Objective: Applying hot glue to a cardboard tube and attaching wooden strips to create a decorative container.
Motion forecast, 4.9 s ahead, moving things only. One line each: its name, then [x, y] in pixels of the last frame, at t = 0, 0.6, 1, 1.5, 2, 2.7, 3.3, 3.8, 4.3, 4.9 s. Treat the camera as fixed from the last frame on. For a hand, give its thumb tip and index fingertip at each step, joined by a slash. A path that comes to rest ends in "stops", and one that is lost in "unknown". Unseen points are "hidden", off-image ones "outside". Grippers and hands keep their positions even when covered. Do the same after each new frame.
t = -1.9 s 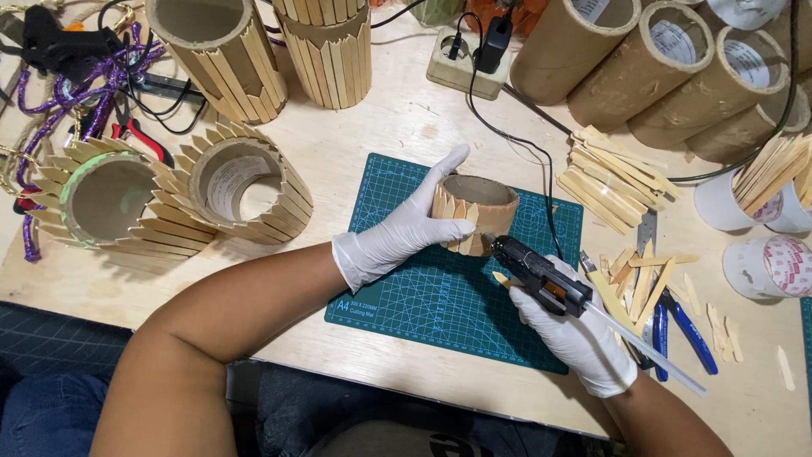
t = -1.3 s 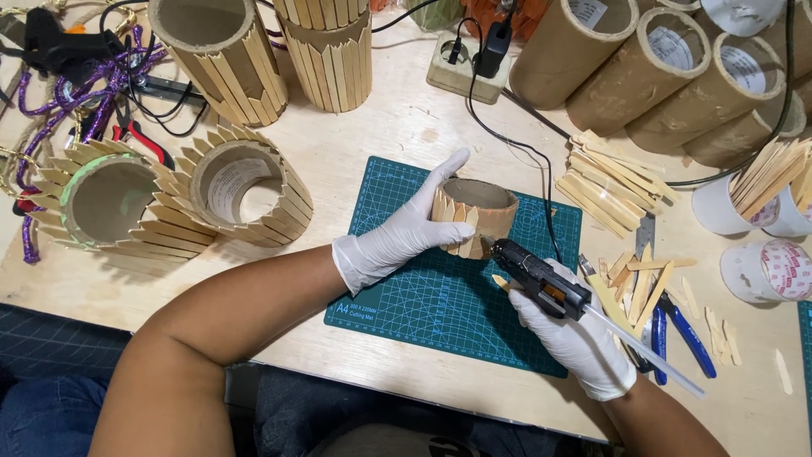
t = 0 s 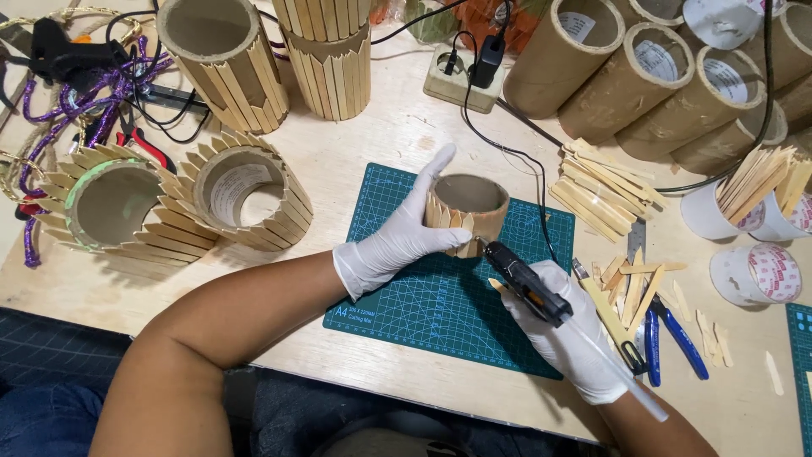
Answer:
black hot glue gun with glue stick: [528, 283] [670, 48] outside [642, 35] stops
pointed wooden strip: [496, 284] [496, 284] [496, 284] [498, 281] [518, 233] [521, 219] [495, 225] [482, 231] stops
left hand: [467, 234]/[450, 149] [461, 219]/[440, 135] [459, 230]/[452, 145] [469, 231]/[454, 143] [472, 231]/[457, 149] [468, 222]/[454, 147] [463, 235]/[454, 167] [467, 242]/[461, 166] stops
right hand: [506, 295]/[527, 309] [640, 99]/[622, 83] [631, 25]/outside [507, 296]/[500, 279] [519, 249]/[513, 208] [502, 250]/[523, 184] [478, 256]/[503, 185] [464, 269]/[485, 193] [465, 273]/[488, 192] [464, 267]/[484, 197]

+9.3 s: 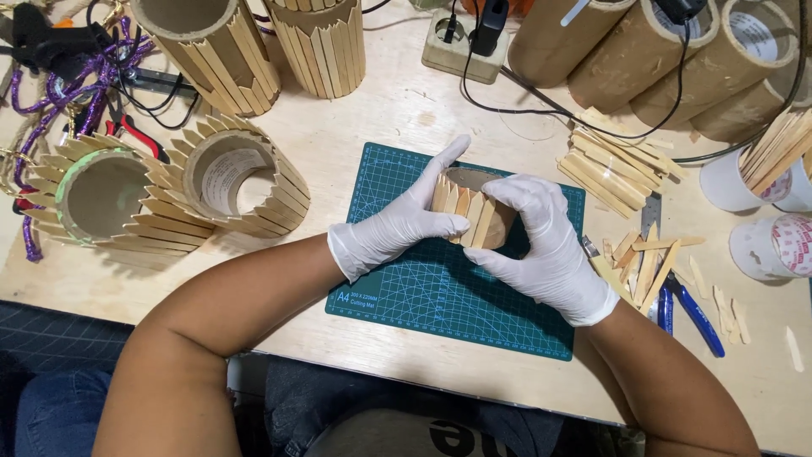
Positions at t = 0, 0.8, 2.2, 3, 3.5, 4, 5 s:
black hot glue gun with glue stick: [680, 8] [680, 8] [680, 8] outside [649, 79] [588, 259] [554, 262]
pointed wooden strip: [482, 223] [483, 224] [481, 224] [479, 222] [482, 219] [474, 213] [472, 206]
left hand: [472, 229]/[465, 134] [473, 230]/[467, 136] [477, 244]/[457, 136] [477, 239]/[458, 133] [482, 238]/[461, 132] [483, 237]/[457, 131] [479, 231]/[456, 131]
right hand: [466, 255]/[489, 187] [465, 256]/[487, 190] [470, 253]/[490, 193] outside [634, 135]/[618, 71] [525, 281]/[529, 240] [518, 273]/[526, 297]

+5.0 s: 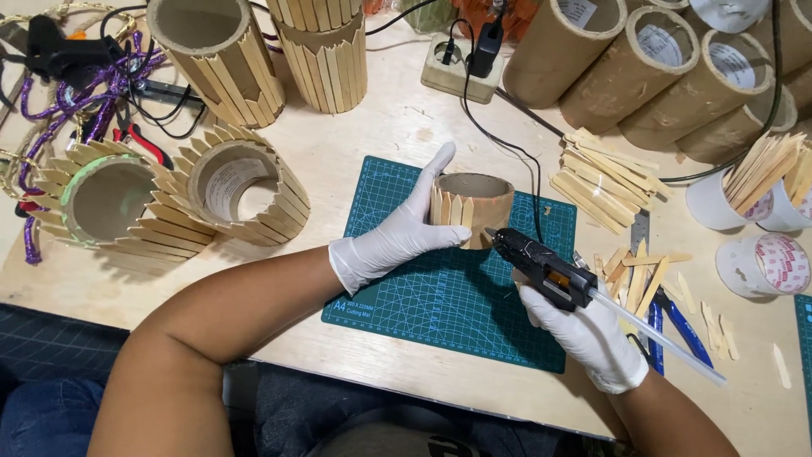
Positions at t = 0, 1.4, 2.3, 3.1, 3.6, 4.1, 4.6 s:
right hand: [511, 284]/[519, 308] [511, 278]/[505, 260] [496, 277]/[506, 279] [490, 278]/[501, 281] [488, 276]/[503, 284] [495, 280]/[503, 289] [494, 279]/[502, 292]

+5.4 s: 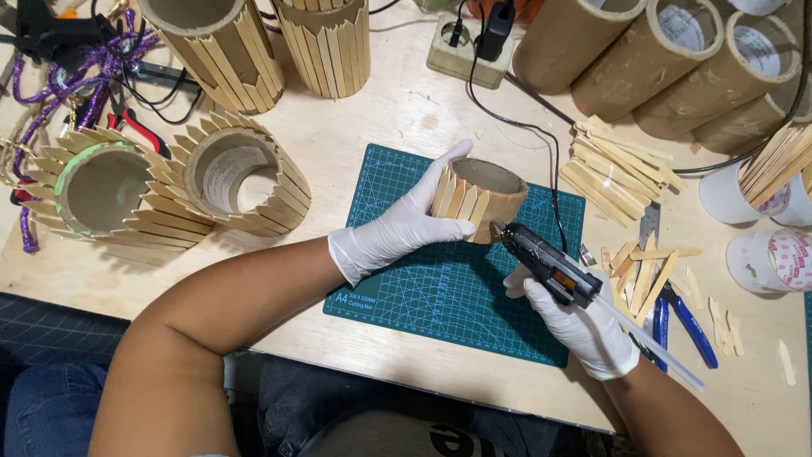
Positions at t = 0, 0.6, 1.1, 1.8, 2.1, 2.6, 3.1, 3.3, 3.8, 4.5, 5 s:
right hand: [502, 274]/[508, 283] [496, 274]/[506, 286] [498, 269]/[507, 287] [499, 274]/[505, 286] [503, 273]/[505, 281] [507, 276]/[500, 264] [514, 279]/[507, 273] [519, 276]/[510, 269] [519, 276]/[508, 272] [515, 279]/[505, 269] [505, 286]/[511, 276]

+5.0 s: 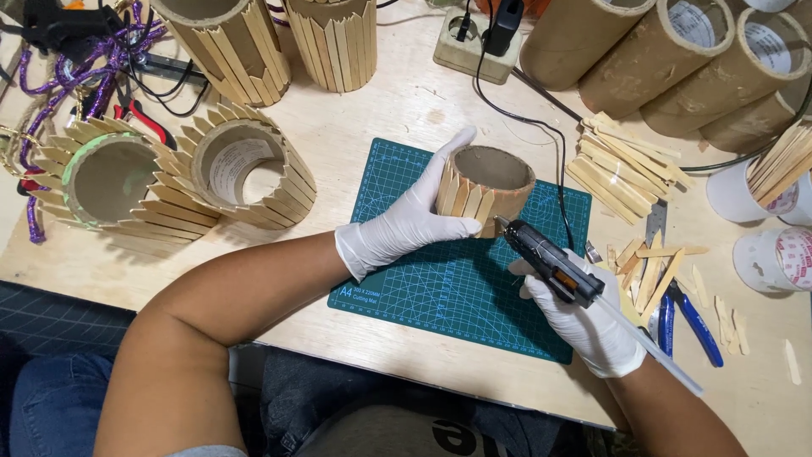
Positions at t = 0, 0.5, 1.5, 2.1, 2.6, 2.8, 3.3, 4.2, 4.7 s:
black hot glue gun with glue stick: [553, 263] [574, 233] [677, 10] stops
pointed wooden strip: hidden [536, 284] [533, 272] [540, 232] [511, 217] [506, 219] [501, 216] [493, 206] [492, 206]
left hand: [483, 233]/[472, 129] [480, 221]/[449, 110] [491, 233]/[468, 121] [486, 234]/[475, 130] stops
right hand: [511, 281]/[518, 272] [559, 248]/[573, 221] [537, 283]/[531, 261] [539, 234]/[541, 188] [519, 209]/[526, 186] [510, 212]/[517, 187] [508, 204]/[519, 185] [491, 228]/[513, 162] [484, 230]/[503, 168]

